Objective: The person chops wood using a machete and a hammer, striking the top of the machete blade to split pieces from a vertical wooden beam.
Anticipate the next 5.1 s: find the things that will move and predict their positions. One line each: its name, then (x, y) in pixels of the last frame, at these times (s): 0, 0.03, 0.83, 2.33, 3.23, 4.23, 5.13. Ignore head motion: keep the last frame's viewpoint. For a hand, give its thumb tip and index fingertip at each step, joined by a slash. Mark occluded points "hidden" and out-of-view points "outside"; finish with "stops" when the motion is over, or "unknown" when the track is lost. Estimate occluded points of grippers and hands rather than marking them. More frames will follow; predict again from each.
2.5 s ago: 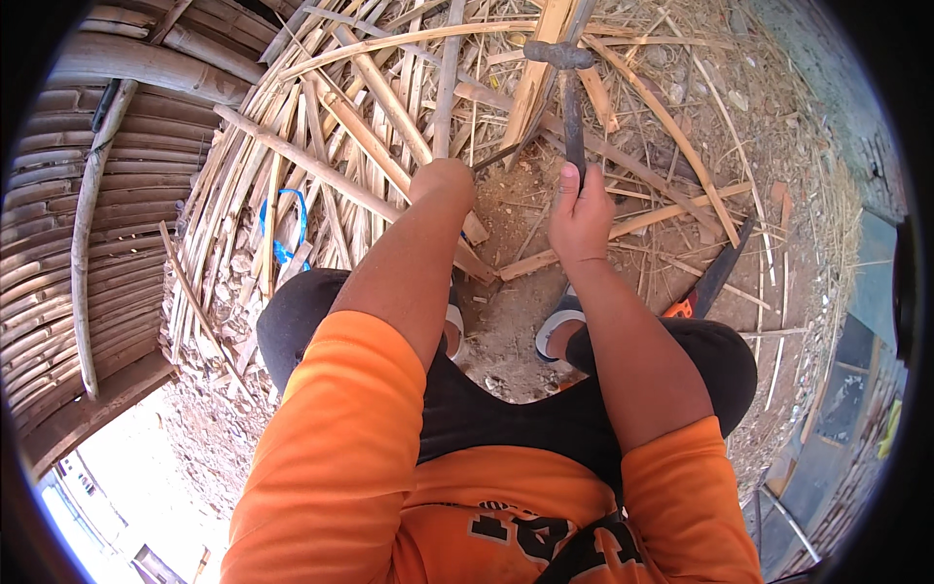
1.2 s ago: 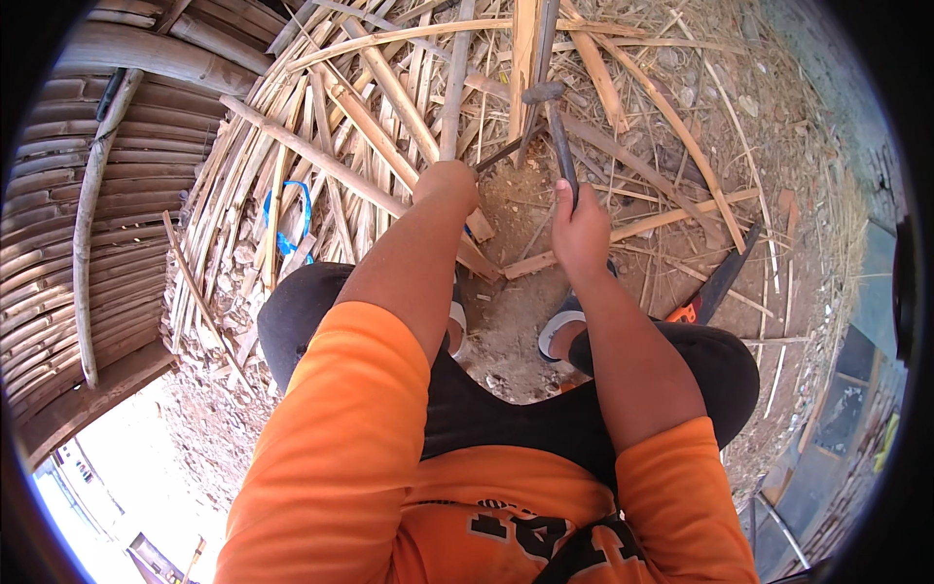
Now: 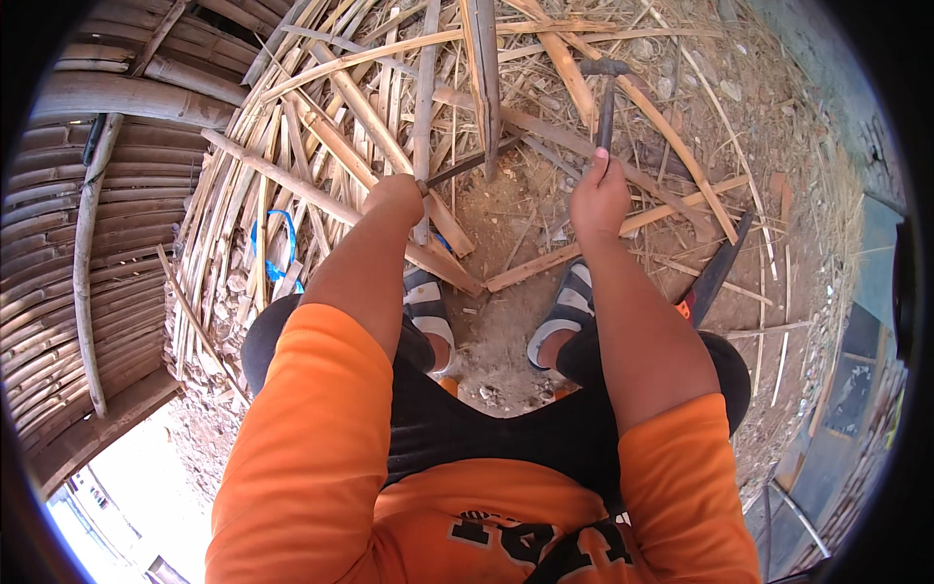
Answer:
machete with wooden handle: (455, 169) (457, 170) (450, 178) (447, 185) (442, 187) (453, 195) (351, 79)
hammer with dark handle: (606, 108) (604, 104) (525, 132) (525, 128) (524, 174) (545, 118) (779, 88)
wide bamboo section: (486, 66) (482, 67) (456, 73) (398, 63) (325, 63) (352, 168) (312, 188)
narrow split bamboo strip: (473, 66) (471, 67) hidden (414, 50) (352, 30) (387, 190) (281, 227)
left hand: (410, 201)/(406, 198) (410, 203)/(405, 200) (409, 206)/(402, 204) (405, 216)/(400, 208) (409, 218)/(395, 213) (423, 227)/(405, 216) (359, 142)/(333, 159)
right hand: (597, 149)/(594, 170) (590, 155)/(589, 176) (535, 170)/(547, 189) (532, 166)/(540, 188) (531, 202)/(540, 215) (544, 152)/(540, 175) (771, 137)/(737, 168)

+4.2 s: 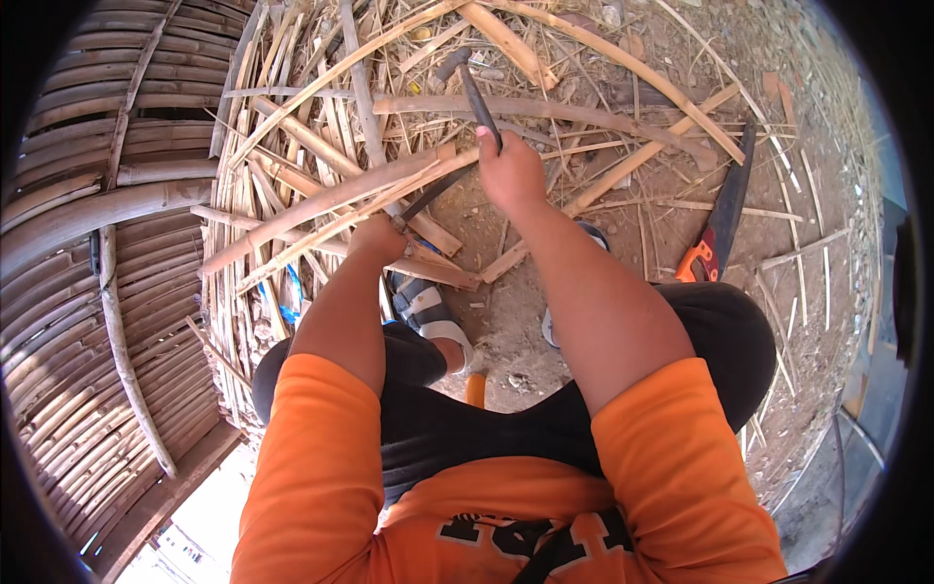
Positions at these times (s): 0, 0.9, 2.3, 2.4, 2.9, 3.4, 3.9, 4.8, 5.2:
machete with wooden handle: (428, 197) (270, 139) (211, 115) (196, 116) (140, 201) (148, 218) (148, 215) (134, 219) (96, 252)
hammer with dark handle: (474, 95) outside (525, 13) (533, 28) (489, 79) (363, 133) (395, 132) (441, 55) hidden
wide bamboo section: (328, 201) (284, 240) (284, 240) (284, 240) (284, 240) (284, 240) (310, 218) (284, 210) (106, 280)
narrow split bamboo strip: (358, 216) (252, 293) (252, 293) (252, 293) (252, 293) (319, 211) (372, 284) stops
left hand: (407, 237)/(389, 231) (299, 191)/(287, 211) (256, 171)/(262, 165) (242, 170)/(250, 166) (172, 200)/(189, 216) (170, 203)/(185, 217) (173, 200)/(187, 216) (166, 209)/(182, 221) (140, 240)/(155, 245)
right hand: (483, 131)/(493, 153) (676, 10)/(655, 74) (526, 74)/(546, 92) (524, 86)/(549, 102) (465, 113)/(483, 125) (411, 162)/(417, 144) (427, 171)/(449, 158) (440, 121)/(459, 117) outside

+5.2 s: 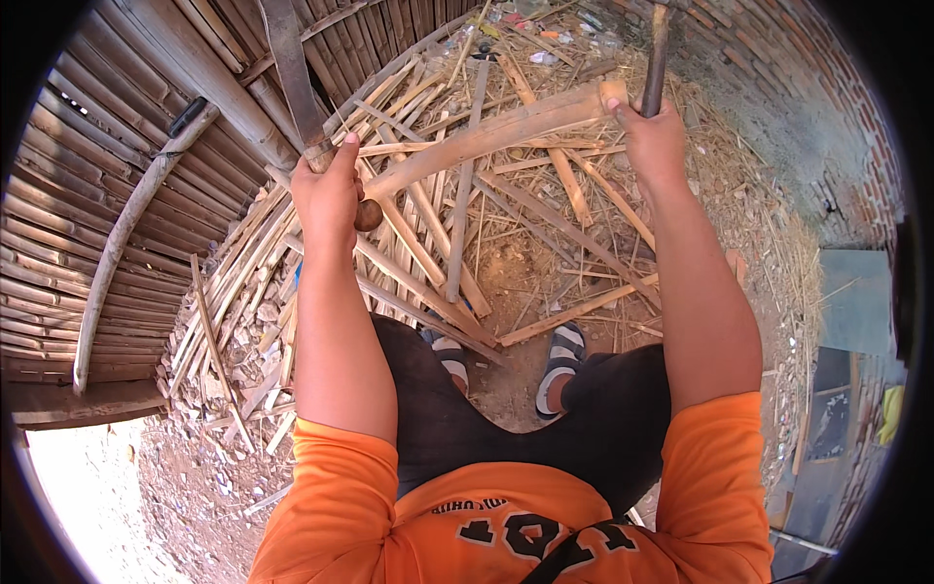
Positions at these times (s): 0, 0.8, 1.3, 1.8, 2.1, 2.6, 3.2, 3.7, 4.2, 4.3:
machete with wooden handle: (299, 102) (290, 113) (287, 114) (320, 96) (423, 62) (523, 61) (547, 62) (551, 46) (579, 60) (576, 61)
hammer with dark handle: (657, 55) outside outside outside outside outside outside hidden hidden hidden
wide bamboo section: (489, 136) (610, 137) (592, 125) (549, 127) (572, 122) (618, 138) (678, 179) (635, 187) (657, 225) (652, 227)
left hand: (358, 135)/(348, 151) (342, 143)/(332, 161) (339, 144)/(330, 162) (367, 146)/(356, 162) (446, 156)/(428, 169) (502, 171)/(468, 158) (473, 175)/(432, 153) (453, 156)/(396, 144) (465, 175)/(402, 156) (461, 178)/(396, 159)
right hand: (613, 101)/(630, 111) (676, 23)/(699, 30) outside/(696, 0) (601, 19)/(627, 12) (606, 40)/(629, 29) (611, 59)/(626, 17) (626, 77)/(644, 40) (853, 126)/(833, 140) unknown

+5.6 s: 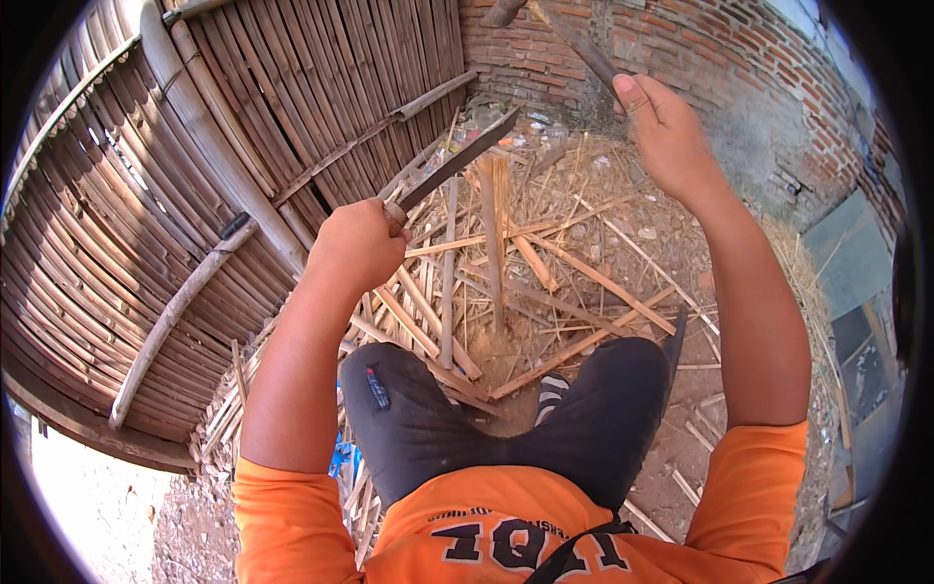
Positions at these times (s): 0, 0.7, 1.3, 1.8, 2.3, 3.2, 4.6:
machete with wooden handle: (450, 166) (460, 174) (463, 171) (461, 173) (461, 175) (460, 179) (463, 188)
hammer with dark handle: (576, 41) (606, 45) (558, 118) (569, 89) (580, 71) (588, 56) (609, 75)
left hand: (406, 236)/(377, 233) (422, 239)/(380, 239) (422, 236)/(381, 237) (424, 239)/(383, 238) (418, 243)/(379, 242) (419, 244)/(381, 241) (419, 253)/(386, 252)
right hand: (610, 90)/(619, 119) (628, 99)/(634, 132) (602, 133)/(621, 162) (612, 112)/(629, 146) (617, 102)/(627, 132) (627, 97)/(635, 128) (624, 131)/(634, 162)

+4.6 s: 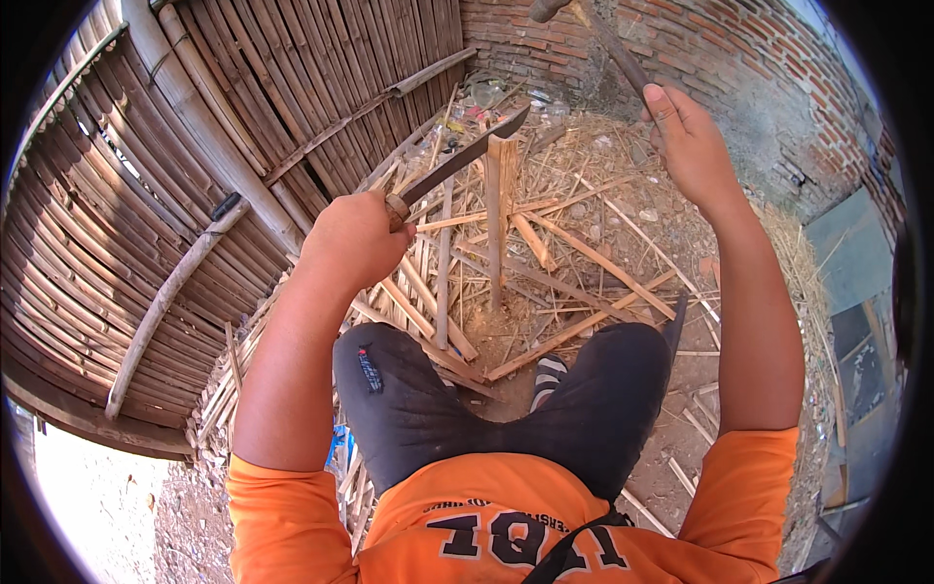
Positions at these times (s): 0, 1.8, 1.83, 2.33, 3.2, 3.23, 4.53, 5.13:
machete with wooden handle: (455, 162) (446, 184) (447, 184) (447, 189) (451, 201) (452, 200) (460, 213) (456, 186)
hammer with dark handle: (613, 47) (606, 72) (594, 89) (546, 139) (582, 104) (567, 129) (559, 184) (599, 179)
wide bamboo section: (499, 212) (491, 212) (492, 212) (490, 211) (489, 213) (490, 212) (493, 203) (495, 187)
left hand: (409, 231)/(374, 230) (399, 246)/(374, 244) (400, 247)/(374, 244) (398, 254)/(374, 249) (403, 259)/(379, 256) (404, 258)/(379, 256) (412, 265)/(385, 255) (404, 210)/(378, 198)
right hand: (629, 105)/(639, 138) (614, 138)/(617, 168) (603, 153)/(610, 179) (588, 158)/(593, 183) (594, 162)/(599, 190) (582, 182)/(594, 207) (574, 221)/(573, 239) (617, 227)/(611, 235)

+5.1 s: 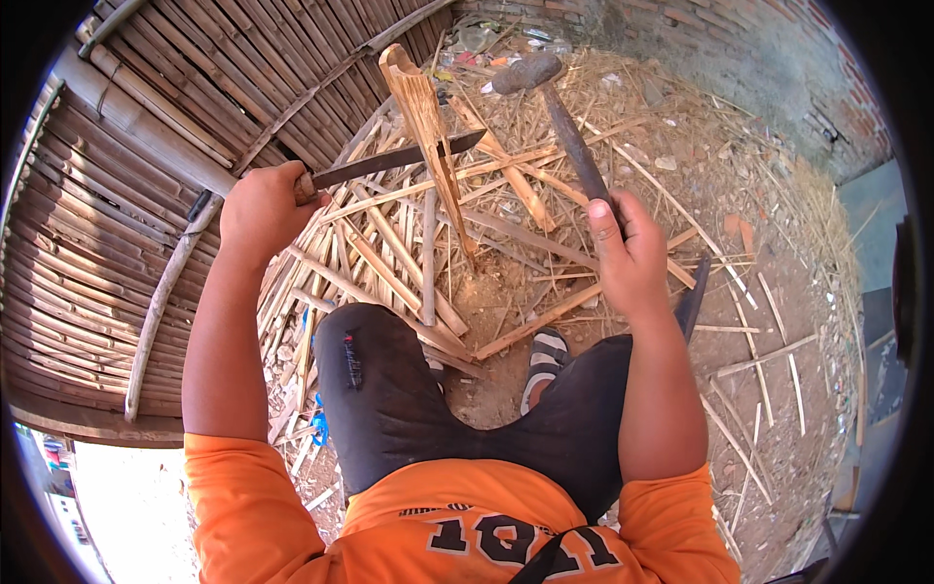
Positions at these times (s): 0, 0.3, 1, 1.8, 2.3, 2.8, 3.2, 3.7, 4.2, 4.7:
machete with wooden handle: (387, 161) (415, 176) (413, 182) (409, 196) (409, 195) (410, 199) (401, 201) (414, 203) stops
hammer with dark handle: (566, 131) (558, 141) (524, 170) (514, 183) (510, 178) (528, 152) (504, 194) (519, 143) (534, 142) (534, 148)
wide bamboo section: (436, 153) (456, 164) (456, 165) (450, 169) (447, 164) (446, 156) (430, 159) (450, 152) (462, 152) (444, 151)
left hand: (325, 201)/(296, 193) (346, 214)/(322, 204) (345, 228)/(328, 217) (336, 240)/(340, 234) (339, 240)/(342, 235) (348, 245)/(347, 238) (342, 243)/(348, 238) (353, 242)/(354, 239) (361, 246)/(373, 241) (357, 245)/(363, 242)
right hand: (591, 201)/(590, 209) (586, 201)/(588, 212) (557, 210)/(573, 224) (541, 215)/(556, 229) (536, 214)/(552, 228) (546, 205)/(559, 218) (533, 223)/(547, 237) (534, 195)/(550, 209) (543, 201)/(553, 213) (553, 198)/(566, 213)

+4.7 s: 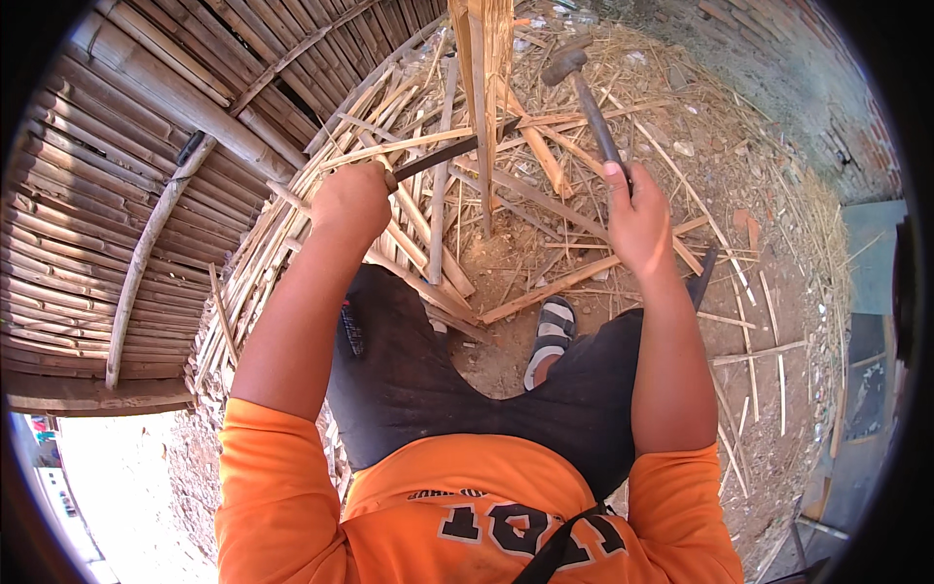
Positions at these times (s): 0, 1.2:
hammer with dark handle: (591, 111) (611, 91)
left hand: (376, 192)/(381, 190) (395, 202)/(386, 195)
right hand: (607, 167)/(612, 184) (616, 149)/(615, 167)

